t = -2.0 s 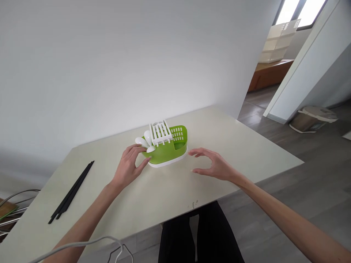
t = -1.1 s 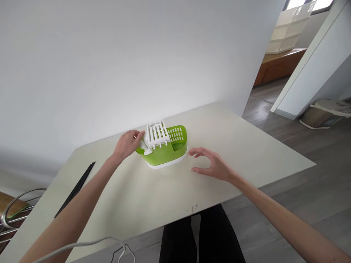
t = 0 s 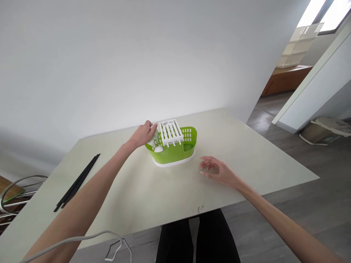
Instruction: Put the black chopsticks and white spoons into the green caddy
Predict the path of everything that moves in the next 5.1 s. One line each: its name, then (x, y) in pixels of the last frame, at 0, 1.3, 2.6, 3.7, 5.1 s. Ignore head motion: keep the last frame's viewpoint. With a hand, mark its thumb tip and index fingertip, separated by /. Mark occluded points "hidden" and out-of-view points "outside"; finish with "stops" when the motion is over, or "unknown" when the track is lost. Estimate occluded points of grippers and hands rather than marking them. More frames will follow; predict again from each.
white spoons: (153, 137) (82, 188) (102, 183) stops
white spoon: (159, 149) (159, 149) (159, 149) (133, 132) (104, 188)
left hand: (157, 125)/(154, 130) (103, 162)/(97, 166) (123, 144)/(118, 145) (120, 126)/(128, 125) (118, 169)/(119, 165)

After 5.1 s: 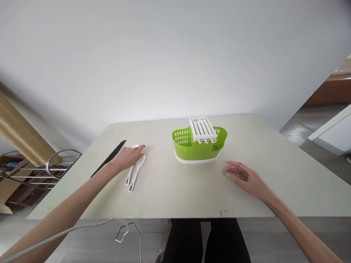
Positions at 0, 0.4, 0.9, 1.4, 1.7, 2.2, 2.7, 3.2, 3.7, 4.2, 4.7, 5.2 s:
green caddy: (199, 142) (203, 141) (189, 137) (140, 123) (129, 125) (129, 128) (131, 125) stops
left hand: (142, 154)/(143, 150) (212, 144)/(210, 126) (197, 135)/(197, 124) (136, 116)/(135, 112) (123, 118)/(122, 114) (123, 123)/(121, 116) (168, 156)/(172, 146) (178, 182)/(180, 165) (178, 181)/(180, 164) unknown
right hand: (229, 174)/(226, 165) (229, 173)/(226, 163) (229, 173)/(226, 164) (229, 172)/(225, 165) (229, 172)/(225, 165) (228, 172)/(225, 165) (227, 171)/(224, 165) (215, 184)/(215, 165) stops

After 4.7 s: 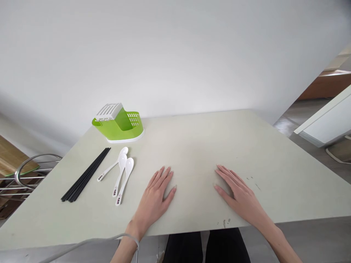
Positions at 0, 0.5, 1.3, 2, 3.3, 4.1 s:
left hand: (174, 190)/(177, 171) (174, 190)/(176, 171) (173, 188)/(175, 171) (163, 180)/(166, 164) (100, 151)/(85, 145) (99, 156)/(90, 147)
right hand: (218, 188)/(216, 170) (218, 188)/(216, 170) (222, 190)/(222, 172) (224, 192)/(221, 176) (224, 189)/(222, 175) (225, 189)/(222, 176)

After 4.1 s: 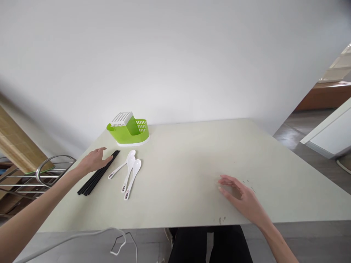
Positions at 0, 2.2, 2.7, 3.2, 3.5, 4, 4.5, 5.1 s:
white spoons: (129, 172) (129, 172) (129, 172) (129, 172) (129, 172) (129, 172) (132, 169) (132, 162)
bunch of black chopsticks: (99, 173) hidden (105, 163) (171, 167) (173, 168) (171, 172) stops

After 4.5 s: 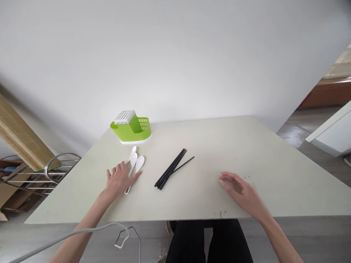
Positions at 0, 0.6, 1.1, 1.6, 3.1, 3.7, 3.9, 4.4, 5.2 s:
green caddy: (132, 128) (132, 128) (132, 128) (132, 128) (132, 128) (140, 126) (152, 126) (186, 126) (189, 129)
white spoons: (134, 165) (134, 159) (188, 161) (206, 166) (204, 175) stops
left hand: (141, 171)/(126, 166) (130, 167)/(128, 171) (183, 168)/(178, 170) (198, 173)/(196, 172) (134, 123)/(126, 117) (136, 117)/(131, 115) (152, 119)/(147, 114) (193, 123)/(189, 115) (169, 164)/(164, 163)
right hand: (223, 182)/(220, 175) (222, 182)/(220, 175) (223, 181)/(219, 175) (224, 179)/(220, 172) stops

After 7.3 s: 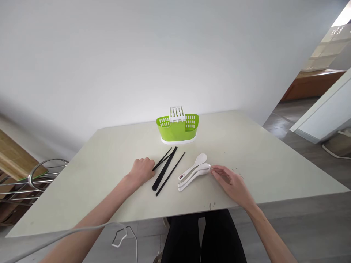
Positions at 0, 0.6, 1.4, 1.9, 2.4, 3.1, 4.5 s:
pair of black chopsticks: (157, 165) (146, 165) (176, 174) (175, 176) (175, 171) (153, 108) (156, 116)
left hand: (150, 170)/(150, 173) (137, 173)/(137, 175) (184, 181)/(181, 188) (167, 164)/(169, 168) (168, 160)/(169, 165) (155, 108)/(153, 111) (158, 116)/(157, 118)
right hand: (214, 172)/(211, 169) (214, 173)/(211, 169) (182, 193)/(176, 201) (189, 196)/(180, 199) (192, 194)/(182, 192) (226, 176)/(220, 176) (191, 140)/(187, 134)

